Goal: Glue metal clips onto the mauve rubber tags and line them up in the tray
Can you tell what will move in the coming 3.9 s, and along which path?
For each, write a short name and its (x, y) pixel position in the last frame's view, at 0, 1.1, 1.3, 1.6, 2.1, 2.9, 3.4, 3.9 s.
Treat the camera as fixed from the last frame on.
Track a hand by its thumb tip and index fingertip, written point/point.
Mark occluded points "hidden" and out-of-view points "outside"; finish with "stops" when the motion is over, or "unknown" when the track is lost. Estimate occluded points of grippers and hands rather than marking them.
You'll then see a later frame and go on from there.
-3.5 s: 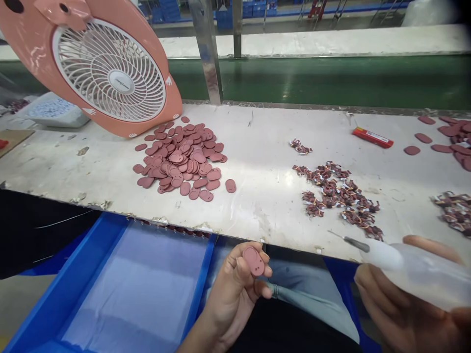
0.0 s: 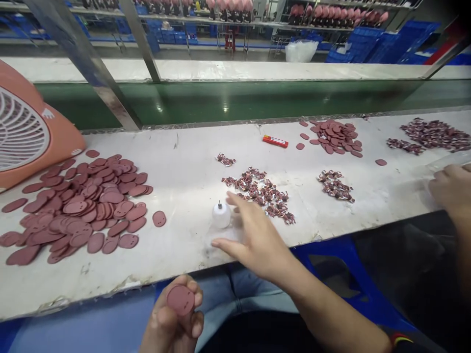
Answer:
mauve rubber tag: hidden (200, 304) (215, 313) (215, 318) (219, 314) (219, 311) (216, 313) (209, 317)
small metal clip: hidden (284, 245) (249, 295) (230, 309) (224, 316) (223, 320) (220, 329) (212, 332)
right hand: (231, 224)/(233, 199) (287, 247)/(277, 243) (250, 298)/(236, 293) (231, 315)/(218, 314) (230, 316)/(211, 323) (227, 323)/(219, 336) (223, 327)/(222, 349) (214, 340)/outside

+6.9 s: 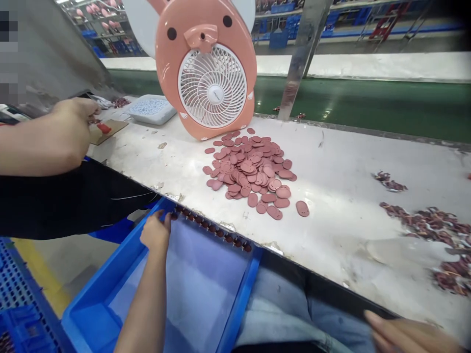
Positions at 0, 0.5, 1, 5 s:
clear glue bottle: (397, 253) (400, 254) (455, 270) (430, 263)
left hand: (171, 211)/(165, 213) (239, 192)/(239, 187) (243, 186)/(241, 188) unknown

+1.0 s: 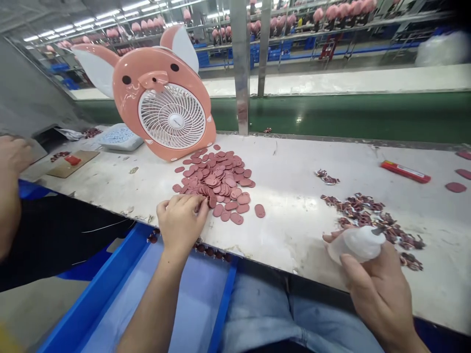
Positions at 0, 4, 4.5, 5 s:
clear glue bottle: (356, 244) (335, 242) (314, 231) (314, 231)
mauve rubber tag: (197, 206) hidden hidden (328, 299)
small metal clip: hidden hidden (415, 234) (448, 276)
right hand: (346, 254)/(348, 233) (330, 254)/(326, 227) (441, 249)/(405, 236) (449, 284)/(438, 274)

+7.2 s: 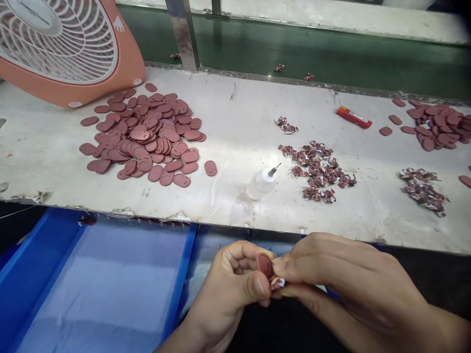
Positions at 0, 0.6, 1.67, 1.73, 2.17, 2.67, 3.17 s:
mauve rubber tag: (266, 268) (253, 269) (141, 230) (115, 229) (81, 229) (90, 223) (90, 223)
mauve rubber tag: hidden hidden hidden hidden hidden (199, 186) (204, 200)
small metal clip: (277, 283) (263, 278) (135, 240) (108, 239) (76, 233) (73, 226) (73, 226)
left hand: (272, 283)/(269, 273) (243, 284)/(257, 274) (125, 238)/(131, 240) (103, 234)/(109, 236) (92, 224)/(87, 226) (64, 217)/(47, 219) (195, 223)/(193, 200)
right hand: (287, 274)/(279, 283) (280, 292)/(264, 273) (199, 308)/(189, 307) unknown

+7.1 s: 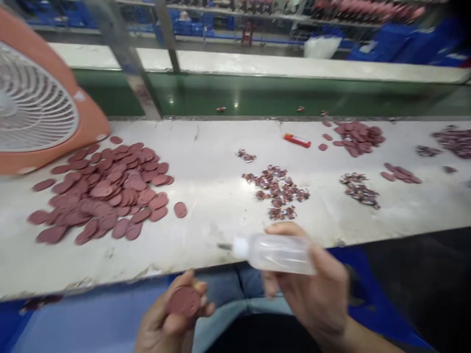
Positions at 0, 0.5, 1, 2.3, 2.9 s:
clear glue bottle: (276, 253) (227, 231) stops
mauve rubber tag: (184, 301) hidden hidden (227, 319) (222, 318)
small metal clip: hidden (298, 209) (305, 236) (231, 329) (229, 333)
right hand: (304, 253)/(266, 235) (250, 232)/(256, 197) (312, 251)/(306, 229) (243, 328)/(233, 330) (243, 332)/(231, 343)

